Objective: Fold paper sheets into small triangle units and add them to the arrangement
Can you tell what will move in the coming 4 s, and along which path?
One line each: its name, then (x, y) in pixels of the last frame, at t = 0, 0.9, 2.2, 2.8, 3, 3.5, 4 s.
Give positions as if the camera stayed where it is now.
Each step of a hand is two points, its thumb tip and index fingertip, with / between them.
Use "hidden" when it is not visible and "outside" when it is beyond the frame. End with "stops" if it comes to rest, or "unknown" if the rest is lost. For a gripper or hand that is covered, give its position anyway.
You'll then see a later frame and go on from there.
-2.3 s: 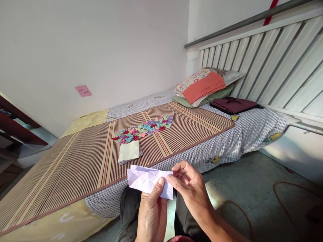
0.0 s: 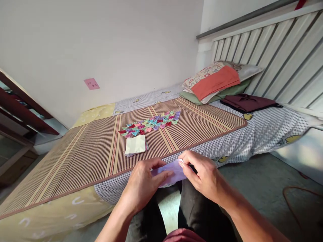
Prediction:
lavender paper sheet: (170, 173) (175, 187) (175, 176) (176, 177) (174, 175) (170, 158) (161, 167)
left hand: (172, 170)/(170, 172) (179, 175)/(169, 187) (172, 166)/(169, 176) (176, 172)/(170, 184) (169, 172)/(164, 182) (163, 174)/(165, 167) (157, 165)/(162, 179)
right hand: (182, 161)/(184, 171) (176, 166)/(180, 168) (183, 155)/(185, 165) (174, 164)/(182, 173) (180, 160)/(187, 170) (184, 149)/(184, 155) (175, 156)/(175, 161)

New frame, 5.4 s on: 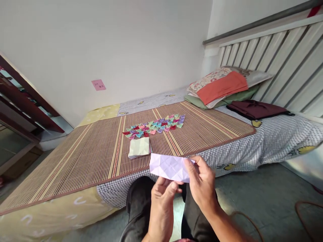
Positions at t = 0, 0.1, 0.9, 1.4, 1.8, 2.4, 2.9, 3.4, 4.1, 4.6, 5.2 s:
lavender paper sheet: (171, 167) (169, 170) (158, 171) (161, 171) (159, 172) (156, 169) (159, 170) (159, 170) (159, 172) stops
left hand: (172, 177)/(172, 173) (175, 177)/(175, 182) (160, 172)/(160, 174) (162, 173)/(161, 174) (161, 170)/(161, 174) (161, 172)/(162, 173) (166, 177)/(168, 180) (166, 174)/(170, 175) (162, 175)/(166, 176) (162, 176)/(164, 180) (168, 178)/(168, 178)
right hand: (187, 159)/(185, 163) (184, 161)/(183, 166) (180, 166)/(179, 170) (173, 167)/(181, 178) (178, 166)/(181, 175) (172, 178)/(168, 182) (175, 172)/(178, 181) (174, 172)/(177, 182) (172, 175)/(173, 184) (170, 177)/(176, 189) (171, 176)/(175, 187)

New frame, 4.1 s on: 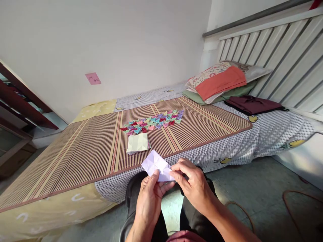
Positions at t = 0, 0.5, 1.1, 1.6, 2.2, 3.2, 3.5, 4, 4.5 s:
lavender paper sheet: (158, 167) (157, 166) (157, 168) (156, 169) (158, 170) (162, 165) (163, 165) (161, 164) (166, 161)
left hand: (162, 170)/(165, 171) (162, 171)/(164, 175) (168, 173)/(168, 172) (168, 171)/(169, 173) (170, 173)/(172, 174) (171, 174)/(169, 170) (167, 172)/(168, 168) (167, 169)/(168, 168) (173, 174)/(170, 168)
right hand: (172, 169)/(173, 178) (170, 172)/(176, 183) (171, 171)/(175, 182) (171, 171)/(175, 181) (171, 171)/(174, 178) (170, 168)/(173, 175) (170, 168)/(172, 174) (170, 167)/(174, 175) (173, 164)/(176, 170)

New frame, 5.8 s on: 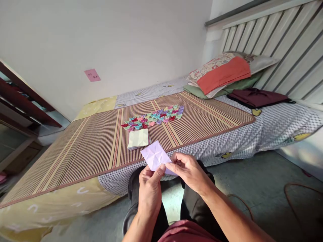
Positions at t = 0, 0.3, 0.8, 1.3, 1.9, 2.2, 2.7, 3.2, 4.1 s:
lavender paper sheet: (158, 158) (153, 157) (154, 157) (160, 158) (167, 157) (159, 162) (153, 161) (153, 159) (179, 186)
left hand: (166, 164)/(165, 163) (162, 162)/(158, 162) (162, 162)/(159, 164) (167, 165)/(166, 164) (159, 166)/(162, 173) (168, 168)/(166, 171) (159, 163)/(154, 163) (159, 163)/(156, 163) (173, 172)/(173, 176)
right hand: (165, 163)/(172, 170) (168, 167)/(174, 176) (165, 165)/(171, 178) (168, 163)/(172, 170) (172, 159)/(179, 169) (165, 165)/(173, 172) (165, 165)/(170, 168) (166, 166)/(165, 166) (178, 172)/(176, 173)

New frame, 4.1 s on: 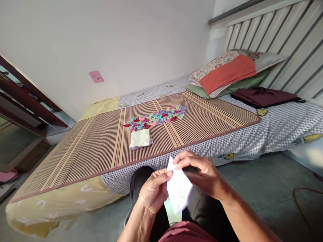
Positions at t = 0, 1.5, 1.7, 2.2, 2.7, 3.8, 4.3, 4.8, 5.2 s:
lavender paper sheet: (179, 186) (168, 164) (168, 165) (168, 166) (168, 166) (173, 161) (175, 161) (167, 169) (164, 166)
left hand: (173, 172)/(174, 176) (170, 165)/(167, 171) (170, 166)/(167, 172) (173, 167)/(170, 172) (173, 168)/(170, 170) (173, 169)/(173, 175) (170, 170)/(171, 177) (173, 169)/(173, 173) (170, 166)/(170, 165)
right hand: (178, 172)/(176, 173) (176, 165)/(184, 175) (175, 166)/(184, 175) (176, 167)/(185, 176) (175, 167)/(182, 176) (174, 159)/(177, 167) (176, 159)/(180, 164) (173, 166)/(174, 163) (169, 162)/(172, 167)

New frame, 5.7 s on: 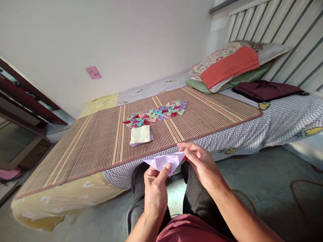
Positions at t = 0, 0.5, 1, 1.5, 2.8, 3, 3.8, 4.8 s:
lavender paper sheet: (166, 162) (168, 162) (164, 161) (174, 168) (181, 167) (180, 171) (167, 163) (165, 167)
left hand: (171, 162)/(171, 162) (176, 164)/(175, 166) (166, 162)/(164, 159) (173, 167)/(177, 167) (172, 164)/(174, 174) (170, 161)/(176, 172) (162, 155)/(162, 157) (162, 160)/(166, 164)
right hand: (183, 148)/(179, 148) (175, 155)/(176, 162) (179, 159)/(179, 165) (174, 162)/(170, 166) (173, 164)/(171, 165) (176, 163)/(170, 162) (176, 152)/(172, 152) (169, 159)/(179, 169)

